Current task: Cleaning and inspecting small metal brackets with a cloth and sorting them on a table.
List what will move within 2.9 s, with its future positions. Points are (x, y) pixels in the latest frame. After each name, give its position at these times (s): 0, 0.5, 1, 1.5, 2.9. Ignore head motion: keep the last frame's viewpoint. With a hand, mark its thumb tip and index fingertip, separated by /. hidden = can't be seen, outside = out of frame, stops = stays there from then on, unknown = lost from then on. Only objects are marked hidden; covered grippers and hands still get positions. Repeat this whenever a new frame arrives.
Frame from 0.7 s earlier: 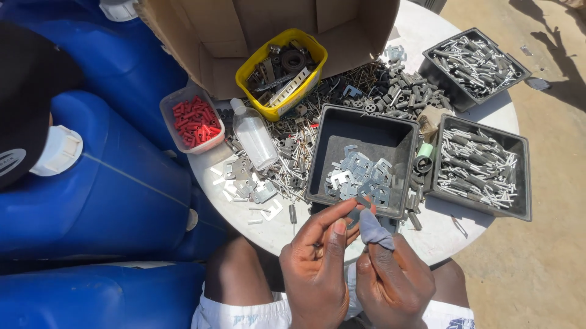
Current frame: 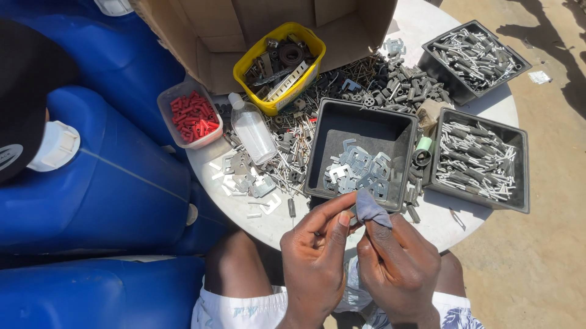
small flat metal bracket: (359, 207) (361, 198) (346, 199) (372, 201) (344, 208)
blue-grey cloth: (371, 209) (358, 220) (346, 231) (384, 231) (365, 225)
left hand: (347, 214)/(356, 196) (342, 209)/(355, 192) (327, 206)/(343, 191) (353, 213)/(366, 186) (333, 200)/(335, 200)
right hand: (369, 229)/(363, 226) (355, 239)/(351, 227) (351, 243)/(343, 246) (364, 231)/(370, 222) (361, 241)/(359, 223)

